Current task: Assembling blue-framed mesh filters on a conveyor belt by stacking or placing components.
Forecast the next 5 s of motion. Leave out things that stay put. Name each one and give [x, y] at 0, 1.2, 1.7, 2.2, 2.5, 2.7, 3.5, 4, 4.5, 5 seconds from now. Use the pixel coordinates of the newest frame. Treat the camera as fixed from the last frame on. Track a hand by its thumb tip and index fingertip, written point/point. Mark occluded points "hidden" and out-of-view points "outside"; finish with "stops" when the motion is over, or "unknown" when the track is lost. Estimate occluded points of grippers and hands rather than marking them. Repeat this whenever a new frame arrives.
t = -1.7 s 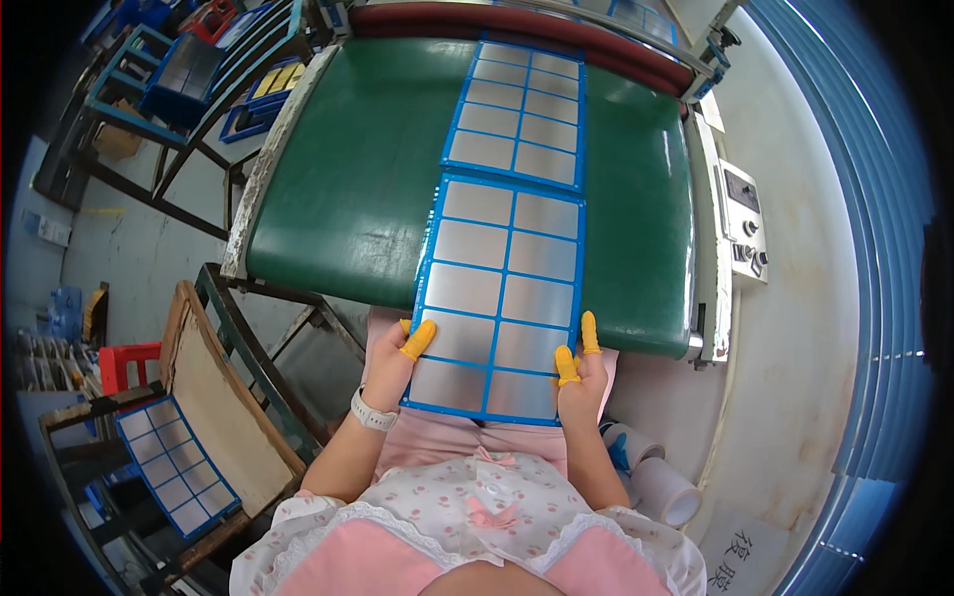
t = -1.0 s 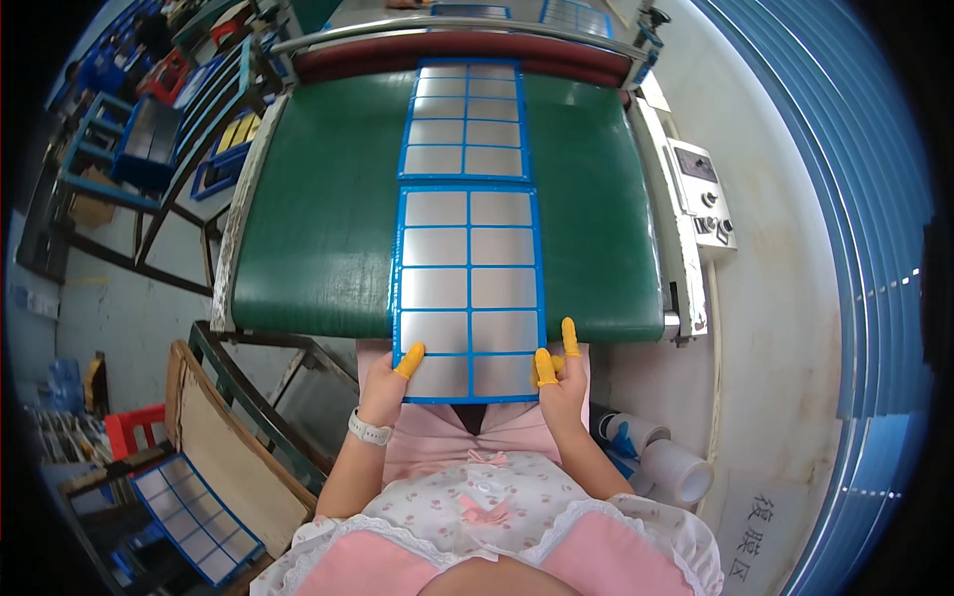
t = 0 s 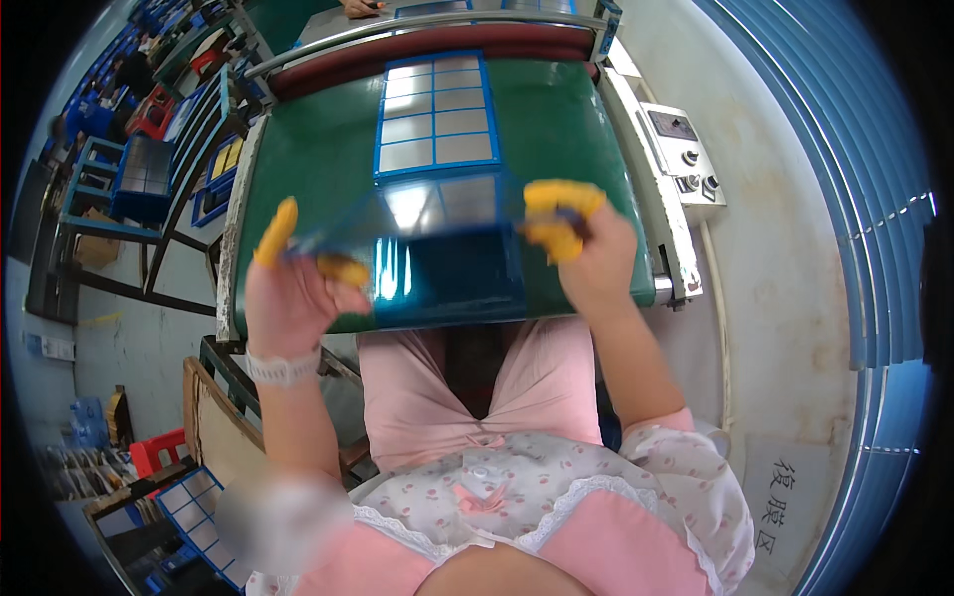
blue-framed silver grid sheet: [432, 216] [444, 255] [449, 269] [450, 273] [454, 274] [456, 269] [462, 271] [460, 271] [453, 274] [446, 272]
left hand: [278, 218]/[348, 213] [382, 361]/[396, 335] [394, 360]/[409, 351] [391, 362]/[408, 353] [395, 360]/[411, 351] [397, 364]/[412, 351] [403, 360]/[421, 353] [402, 362]/[419, 351] [399, 366]/[412, 357] [384, 362]/[396, 367]
right hand: [527, 227]/[537, 194] [539, 351]/[530, 348] [528, 361]/[523, 360] [527, 363]/[521, 360] [532, 360]/[526, 360] [536, 361]/[533, 360] [547, 354]/[540, 355] [543, 360]/[536, 358] [532, 366]/[527, 362] [514, 368]/[514, 369]

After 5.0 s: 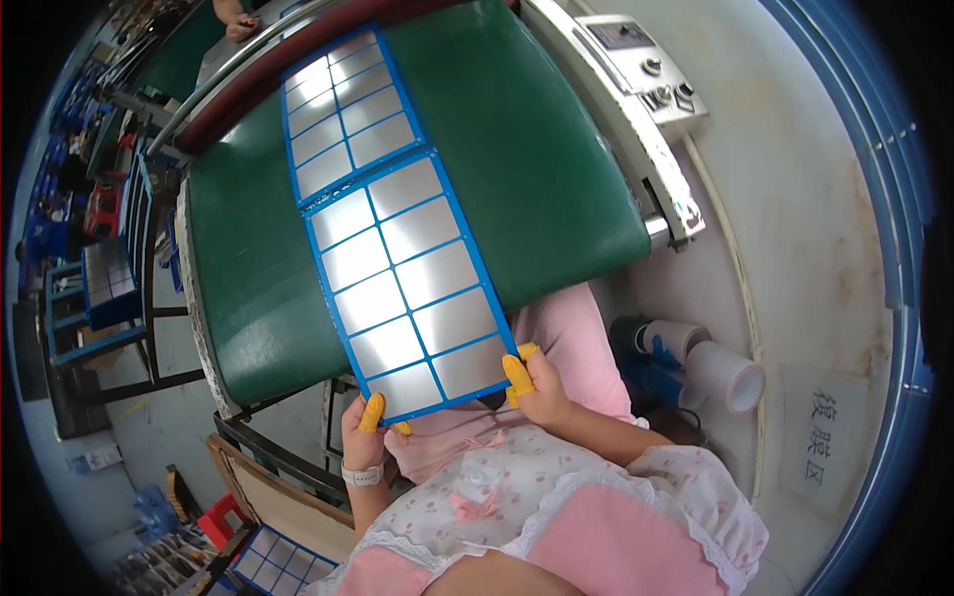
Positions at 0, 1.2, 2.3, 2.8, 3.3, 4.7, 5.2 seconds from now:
blue-framed silver grid sheet: [402, 288] [365, 285] [406, 209] [336, 147] stops
blue-framed silver grid sheet: [280, 566] [280, 566] [292, 587] [249, 556] [415, 379] [447, 331] [435, 318]
left hand: [375, 396]/[390, 395] [326, 438]/[354, 453] outside outside [391, 451]/[394, 451] [414, 403]/[419, 401] [403, 393]/[406, 386]
right hand: [508, 365]/[509, 364] [458, 383]/[456, 360] [422, 229]/[411, 193] [446, 387]/[434, 372] [492, 391]/[496, 342] [513, 327]/[514, 289] [501, 307]/[502, 271]

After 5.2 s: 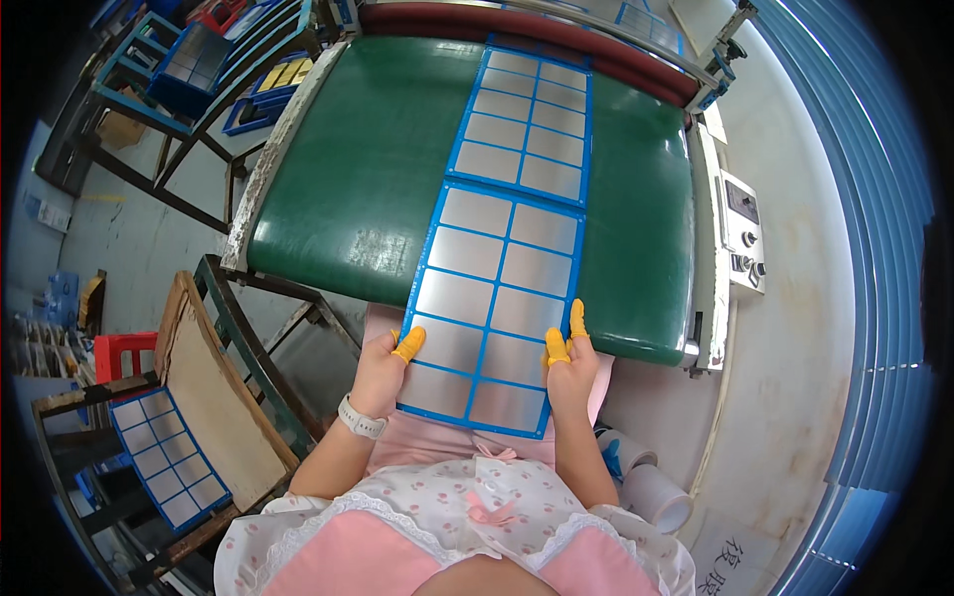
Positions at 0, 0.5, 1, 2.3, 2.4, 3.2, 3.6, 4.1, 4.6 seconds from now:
blue-framed silver grid sheet: [493, 304] [500, 285] [502, 267] [489, 238] [494, 237] [522, 209] [525, 200] [524, 173] [536, 160]
blue-framed silver grid sheet: [167, 457] [167, 457] [167, 457] [173, 460] [175, 460] [181, 482] [179, 468] [183, 465] [182, 460]
left hand: [411, 348]/[419, 344] [410, 328]/[424, 323] [411, 350]/[418, 376] [166, 462]/[157, 469] [171, 471]/[159, 482] [192, 503]/[188, 512] [176, 497]/[178, 511] [180, 500]/[181, 514] [172, 491]/[169, 494]
right hand: [555, 334]/[573, 306] [541, 391]/[539, 398] [547, 370]/[542, 382] [515, 319]/[513, 277] [517, 317]/[516, 275] [528, 265]/[531, 246] [528, 257]/[529, 232] [523, 246]/[529, 220] [527, 339]/[531, 314]

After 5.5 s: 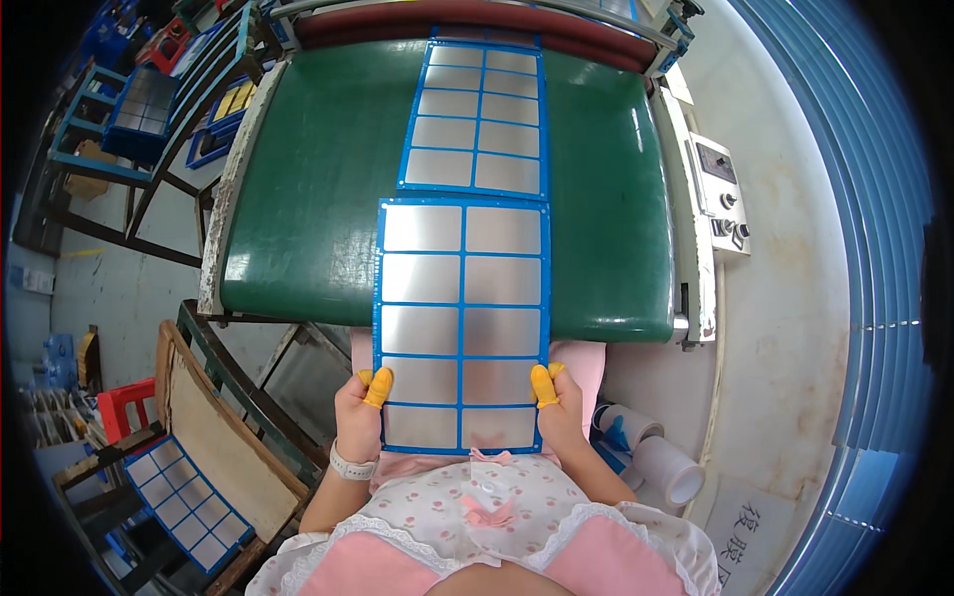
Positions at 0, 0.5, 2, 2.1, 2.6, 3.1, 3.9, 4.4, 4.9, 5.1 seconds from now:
blue-framed silver grid sheet: [461, 325] [472, 295] [477, 235] [485, 229] [462, 232] [472, 199] [473, 182] [482, 141] stops
left hand: [389, 377]/[393, 380] [398, 339]/[405, 341] [381, 324]/[393, 357] [374, 332]/[387, 367] [170, 440]/[167, 444] [182, 533]/[180, 542] [184, 523]/[183, 532] [176, 516]/[179, 530] [169, 523]/[173, 538] [165, 522]/[166, 533]
right hand: [538, 373]/[534, 382] [543, 340]/[541, 352] [529, 344]/[523, 371] [533, 337]/[527, 364] [530, 340]/[519, 340] [514, 251]/[528, 216] [565, 265]/[566, 242] [579, 281]/[584, 244] [557, 295]/[572, 255] [550, 298]/[565, 257]

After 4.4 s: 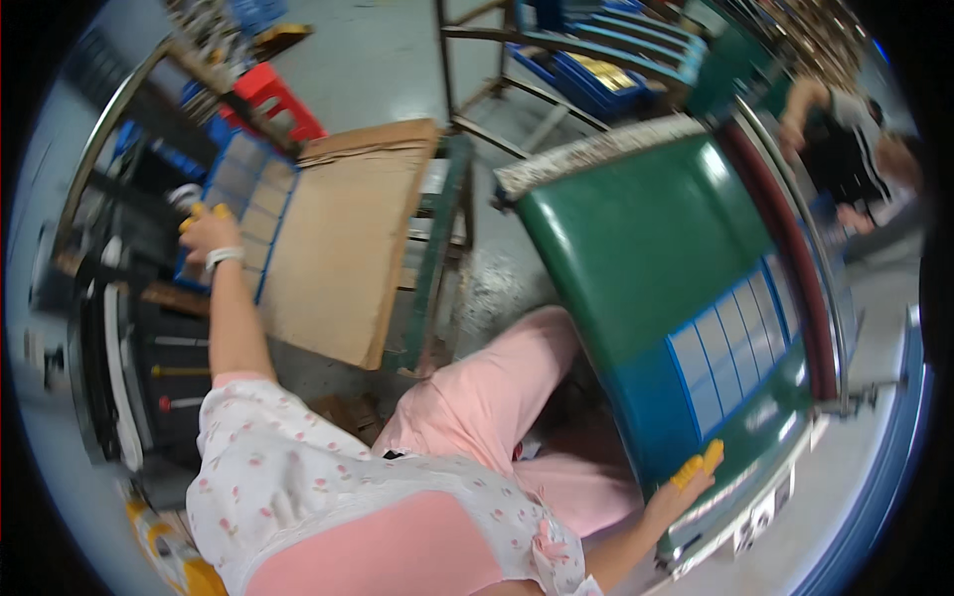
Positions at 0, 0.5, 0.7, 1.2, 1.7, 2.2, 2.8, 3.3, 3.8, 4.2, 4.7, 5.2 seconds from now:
blue-framed silver grid sheet: [241, 213] [240, 214] [238, 214] [352, 119] [621, 400] [635, 398] [650, 395] [661, 379] [669, 366] [675, 379] [694, 365] [628, 363]
left hand: [220, 208]/[204, 216] [206, 201]/[190, 211] [206, 197]/[193, 201] [255, 170]/[263, 152] [552, 418]/[548, 414] [581, 402]/[566, 404] [597, 395]/[586, 400] [582, 390]/[569, 405] [595, 370]/[584, 385] [605, 400]/[614, 399] [625, 370]/[631, 372] [550, 379]/[551, 380]
right hand: [699, 464]/[717, 448] [686, 458]/[709, 447] [681, 455]/[706, 443] [568, 434]/[583, 418] [598, 503]/[592, 500] [611, 487]/[600, 481] [632, 483]/[625, 475] [626, 479]/[608, 477] [633, 464]/[612, 464] [645, 487]/[637, 479] [667, 459]/[659, 450] [613, 496]/[613, 483]

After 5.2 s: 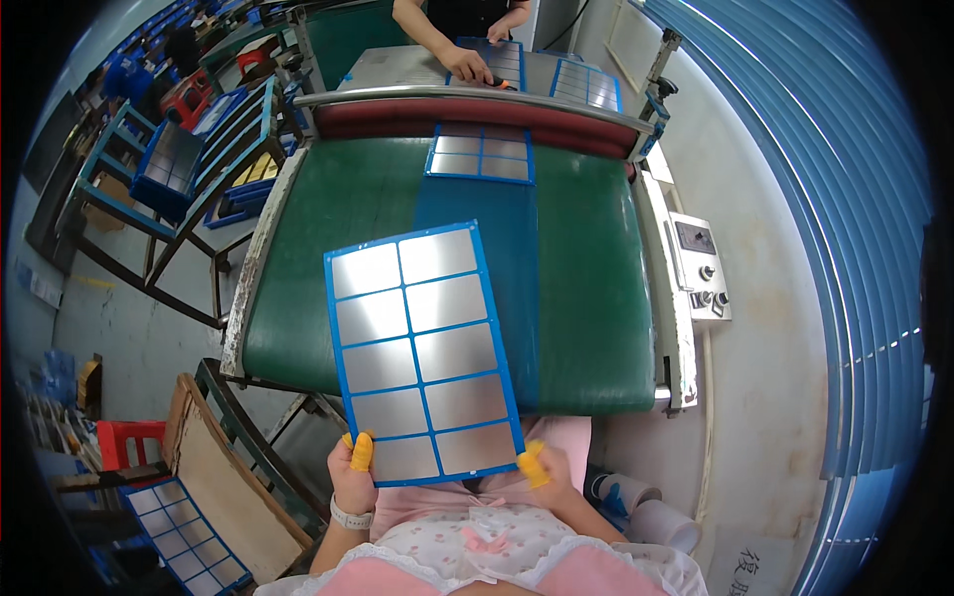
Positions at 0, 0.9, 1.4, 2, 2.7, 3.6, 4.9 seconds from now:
blue-framed silver grid sheet: [419, 355] [477, 274] [475, 270] [474, 271] [477, 273] [473, 269] [491, 242]
left hand: [363, 440]/[374, 436] [404, 325]/[393, 342] [403, 324]/[395, 338] [404, 317]/[394, 338] [408, 323]/[398, 342] [400, 327]/[387, 334] [192, 577]/[187, 583]
right hand: [522, 454]/[514, 444] [543, 341]/[550, 312] [537, 329]/[548, 307] [547, 338]/[546, 314] [542, 332]/[549, 313] [530, 326]/[540, 318] [527, 264]/[552, 259]

